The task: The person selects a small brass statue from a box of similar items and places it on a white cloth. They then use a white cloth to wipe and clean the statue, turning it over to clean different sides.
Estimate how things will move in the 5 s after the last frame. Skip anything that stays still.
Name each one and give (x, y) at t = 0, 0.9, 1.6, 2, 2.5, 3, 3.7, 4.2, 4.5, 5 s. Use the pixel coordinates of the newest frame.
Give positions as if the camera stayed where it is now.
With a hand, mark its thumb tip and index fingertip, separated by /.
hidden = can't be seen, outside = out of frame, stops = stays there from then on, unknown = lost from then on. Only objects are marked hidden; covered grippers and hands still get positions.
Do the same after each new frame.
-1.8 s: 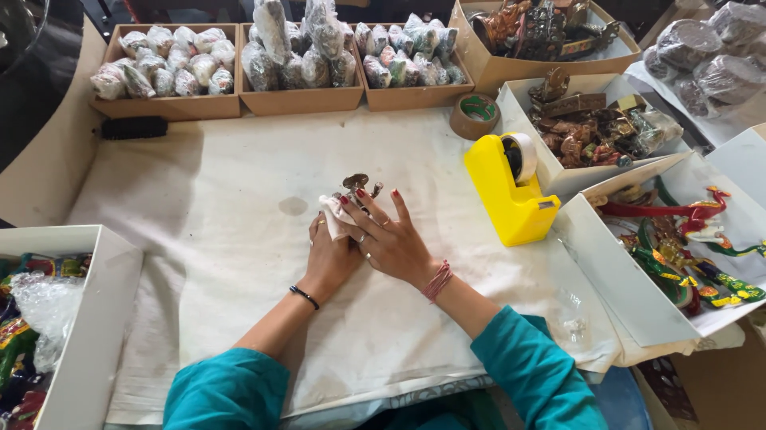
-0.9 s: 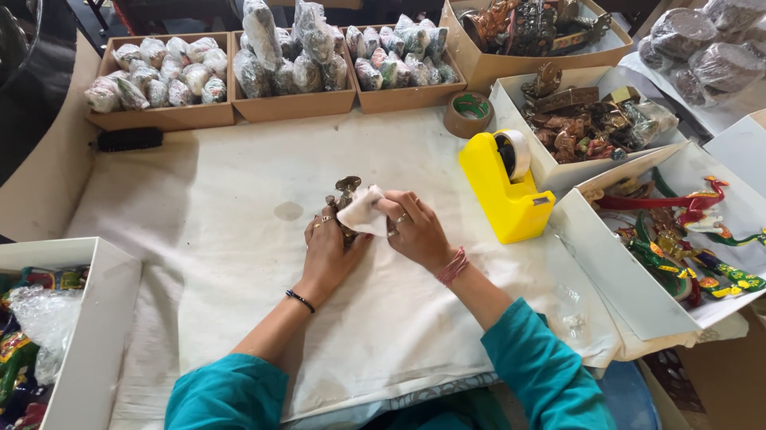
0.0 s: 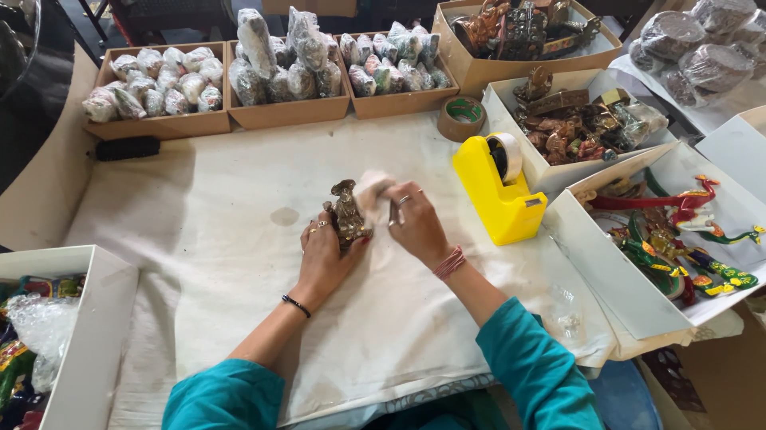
small white wiping cloth: (373, 195) (368, 185) (353, 214) (357, 223) (345, 210) (332, 214) (342, 221) (374, 209) (357, 220) (358, 217)
left hand: (362, 242)/(329, 214) (361, 244)/(337, 212) (352, 247)/(336, 213) (350, 254)/(332, 209) (358, 245)/(342, 212) (356, 246)/(345, 217) (352, 246)/(332, 200) (359, 244)/(329, 200) stops
right hand: (389, 209)/(383, 197) (369, 214)/(370, 205) (357, 241)/(352, 229) (361, 250)/(362, 246) (354, 230)/(348, 205) (348, 220)/(340, 203) (352, 250)/(344, 242) (375, 218)/(373, 206) (363, 232)/(356, 220) (362, 232)/(357, 225)

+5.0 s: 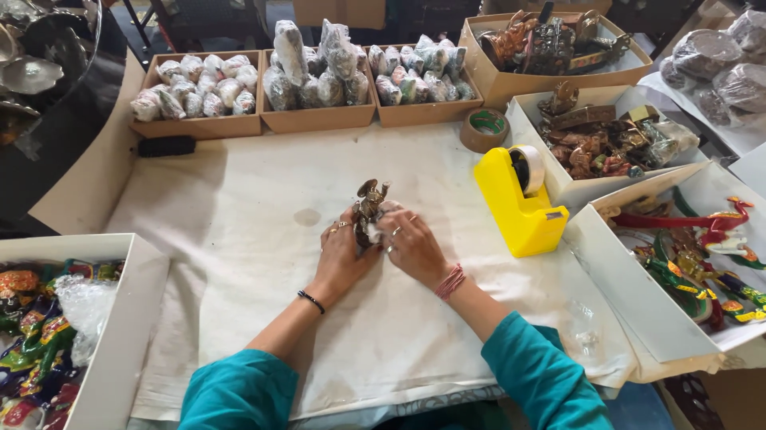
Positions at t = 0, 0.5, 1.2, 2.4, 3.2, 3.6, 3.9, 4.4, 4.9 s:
small white wiping cloth: (381, 221) (399, 223) (393, 221) (397, 210) (355, 226) (356, 223) (368, 235) (364, 232) (381, 230)
left hand: (379, 248)/(354, 205) (379, 248)/(354, 206) (380, 249)/(356, 208) (381, 249)/(355, 211) (375, 251)/(365, 215) (373, 251)/(350, 202) (377, 251)/(356, 206) stops
right hand: (384, 236)/(379, 229) (393, 227)/(396, 216) (395, 232)/(394, 217) (388, 214)/(390, 199) (377, 244)/(360, 225) (372, 242)/(367, 230) (377, 243)/(372, 234) (372, 257)/(367, 247) (394, 247)/(385, 244)

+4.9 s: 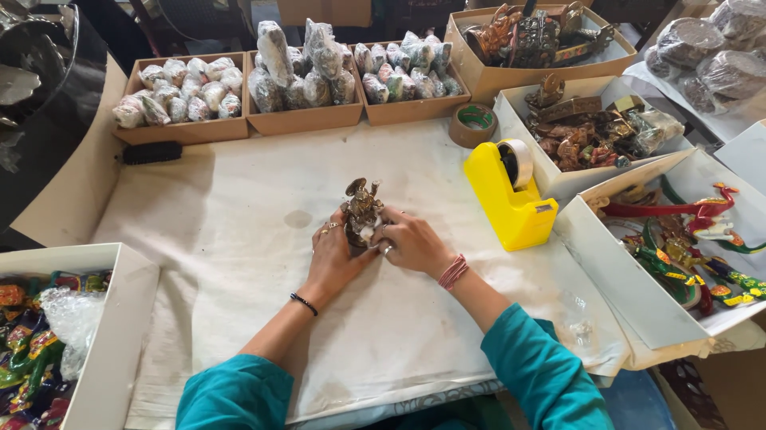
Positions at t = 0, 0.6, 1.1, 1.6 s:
small white wiping cloth: (373, 229) (393, 204) (389, 216) (437, 186)
left hand: (378, 251)/(346, 208) (371, 244)/(348, 215) (368, 244)/(351, 215) (365, 243)/(342, 208)
right hand: (387, 245)/(378, 243) (405, 217)/(393, 212) (390, 227)/(387, 217) (438, 195)/(437, 179)

